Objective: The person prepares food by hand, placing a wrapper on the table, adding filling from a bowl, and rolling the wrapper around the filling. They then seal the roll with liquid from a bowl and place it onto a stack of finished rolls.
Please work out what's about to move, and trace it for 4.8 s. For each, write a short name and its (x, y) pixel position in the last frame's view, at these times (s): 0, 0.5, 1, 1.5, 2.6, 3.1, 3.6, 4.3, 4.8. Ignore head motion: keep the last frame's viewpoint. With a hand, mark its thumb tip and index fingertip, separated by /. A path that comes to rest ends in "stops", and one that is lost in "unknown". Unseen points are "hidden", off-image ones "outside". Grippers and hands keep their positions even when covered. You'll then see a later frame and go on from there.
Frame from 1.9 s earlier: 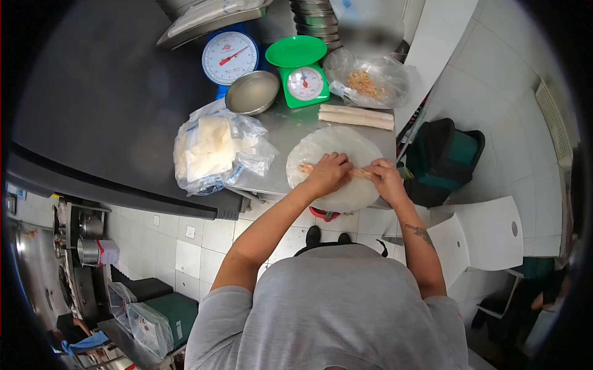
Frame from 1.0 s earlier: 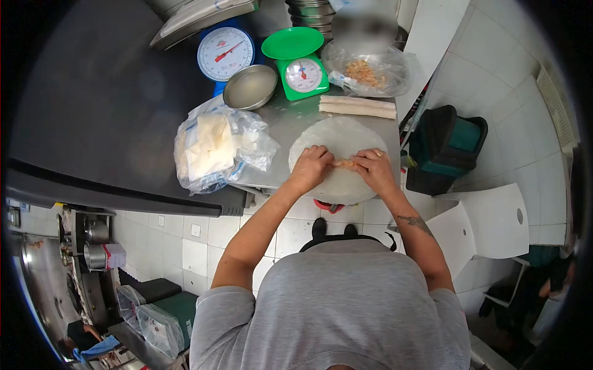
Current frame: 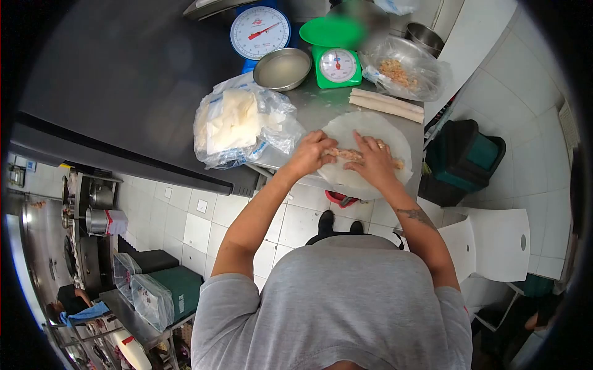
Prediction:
strip of orange minced filling: (357, 156) (366, 158) stops
left hand: (332, 159)/(335, 145) (327, 152)/(330, 144) (340, 151)/(342, 149) (352, 153)/(356, 145) (336, 160)/(340, 141) (333, 164)/(338, 143) (340, 179)/(344, 154) (343, 191)/(358, 176) (344, 188)/(351, 180)
right hand: (349, 161)/(356, 139) (403, 163)/(402, 153) (397, 175)/(397, 158) (376, 162)/(377, 152) (382, 175)/(384, 148) (381, 196)/(376, 187) (379, 193)/(376, 185) (391, 173)/(393, 149) (374, 173)/(377, 139)

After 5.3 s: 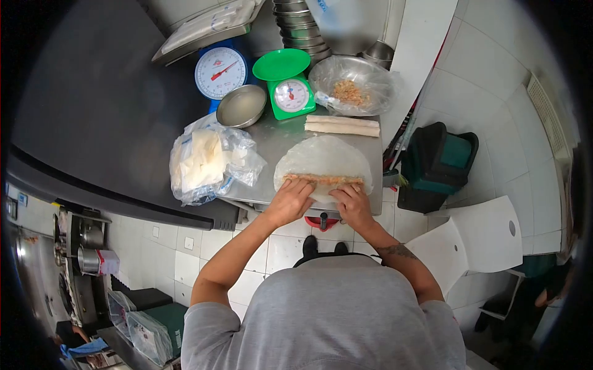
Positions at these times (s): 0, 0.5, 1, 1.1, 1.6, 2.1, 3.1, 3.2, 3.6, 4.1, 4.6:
left hand: (310, 200)/(316, 188) (311, 172)/(316, 165) (302, 153)/(304, 145) (301, 168)/(307, 159) (305, 184)/(309, 172) (296, 183)/(302, 170) (304, 185)/(306, 174) (300, 185)/(302, 174) (310, 186)/(310, 174) (300, 185)/(302, 172) (305, 185)/(306, 174)
right hand: (340, 204)/(332, 194) (350, 169)/(346, 157) (321, 197)/(319, 171) (321, 197)/(319, 172) (318, 190)/(315, 173) (337, 190)/(336, 172) (316, 186)/(313, 173) (326, 188)/(322, 174) (324, 188)/(319, 175) (334, 188)/(331, 176) (346, 191)/(342, 175)

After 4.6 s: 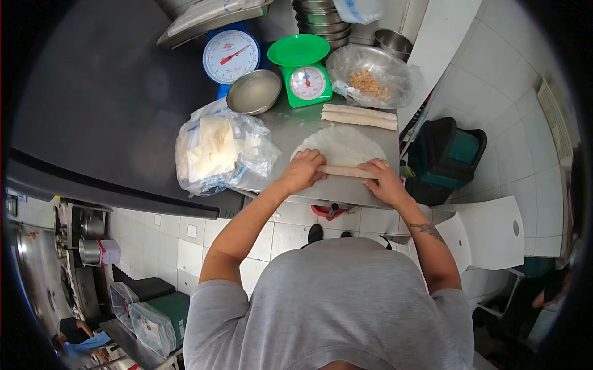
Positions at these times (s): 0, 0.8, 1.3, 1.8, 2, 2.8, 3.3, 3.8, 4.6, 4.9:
round white spring roll wrapper: (339, 165) (342, 161) (341, 159) (340, 157) (341, 154) (344, 150) (344, 148) (342, 146) (344, 153) (342, 151)
left hand: (322, 177)/(323, 165) (335, 165)/(338, 160) (331, 162)/(336, 159) (327, 166)/(339, 157) (328, 166)/(341, 153) (328, 158)/(342, 146) (325, 154)/(341, 144) (322, 152)/(335, 142) (324, 159)/(336, 149) (324, 157)/(337, 146)
right hand: (364, 185)/(361, 168) (361, 172)/(361, 162) (356, 173)/(350, 162) (353, 174)/(347, 159) (353, 168)/(347, 154) (359, 159)/(352, 146) (358, 157)/(355, 143) (362, 154)/(355, 140) (364, 160)/(357, 147) (362, 162)/(354, 149)

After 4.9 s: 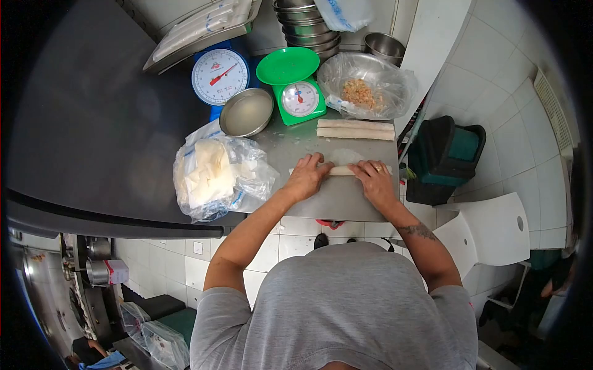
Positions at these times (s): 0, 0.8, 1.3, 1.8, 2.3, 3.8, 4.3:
round white spring roll wrapper: (340, 169) (342, 164) (339, 160) (338, 153) (338, 156) (448, 206) (435, 173)
left hand: (322, 176)/(334, 164) (320, 170)/(334, 158) (320, 167)/(332, 155) (324, 162)/(331, 149) (326, 162)/(332, 153) (453, 203)/(454, 194) (413, 179)/(446, 173)
right hand: (361, 179)/(352, 166) (365, 171)/(353, 160) (358, 167)/(347, 156) (348, 161)/(340, 149) (344, 165)/(339, 151) (429, 198)/(430, 192) (420, 164)/(416, 160)

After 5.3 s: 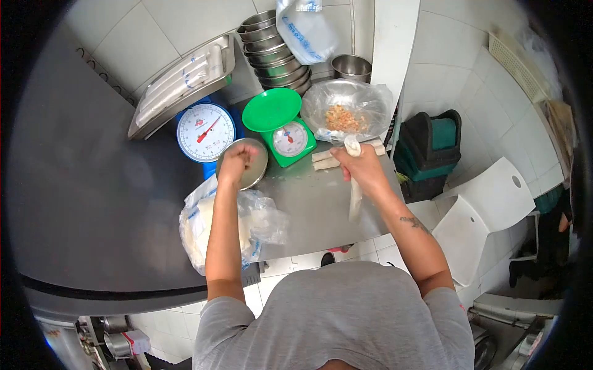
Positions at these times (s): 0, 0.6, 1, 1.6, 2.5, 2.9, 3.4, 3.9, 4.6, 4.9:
round white spring roll wrapper: (355, 178) (367, 183) (373, 179) (371, 187) (380, 187) (375, 192) (381, 186) (417, 174) (428, 214) (424, 192)
left hand: (250, 157)/(257, 154) (349, 165)/(368, 152) (336, 166)/(371, 150) (357, 162)/(368, 154) (364, 155)/(385, 151) (363, 159)/(383, 153) (371, 149)/(384, 140) (394, 194)/(392, 183) (424, 200)/(432, 195) (420, 190)/(428, 181)
right hand: (333, 149)/(340, 163) (349, 153)/(347, 159) (359, 155)/(363, 162) (342, 173)/(349, 169) (365, 158)/(366, 162) (361, 160)/(362, 167) (367, 153)/(372, 162) (456, 143)/(445, 144) (412, 210)/(414, 204) (400, 193)/(403, 189)

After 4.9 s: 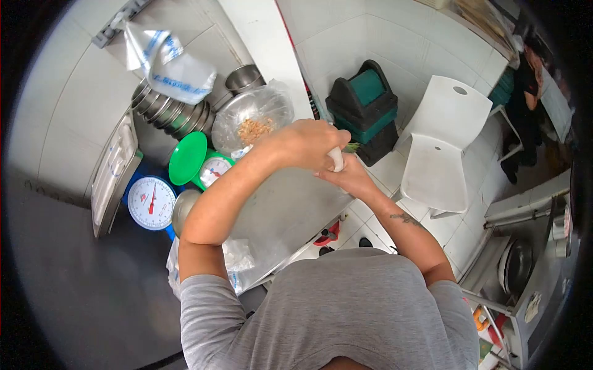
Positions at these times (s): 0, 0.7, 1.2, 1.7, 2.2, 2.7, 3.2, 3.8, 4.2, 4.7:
round white spring roll wrapper: (337, 162) (311, 164) (315, 161) (316, 161) (320, 157) (281, 169) (294, 171) (290, 175) (286, 179) (290, 172)
left hand: (326, 164)/(331, 151) (302, 153)/(306, 141) (289, 167)/(306, 150) (293, 159)/(308, 141) (299, 165)/(318, 148) (263, 163)/(262, 151) (272, 171)/(274, 158) (266, 170)/(269, 155) (269, 167)/(269, 160) (268, 167)/(279, 149)
right hand: (316, 175)/(319, 169) (291, 165)/(291, 157) (293, 150)/(295, 152) (295, 149)/(296, 154) (308, 154)/(304, 153) (266, 177)/(266, 151) (274, 172)/(276, 173) (269, 176)/(264, 164) (269, 182)/(263, 170) (271, 166)/(272, 165)

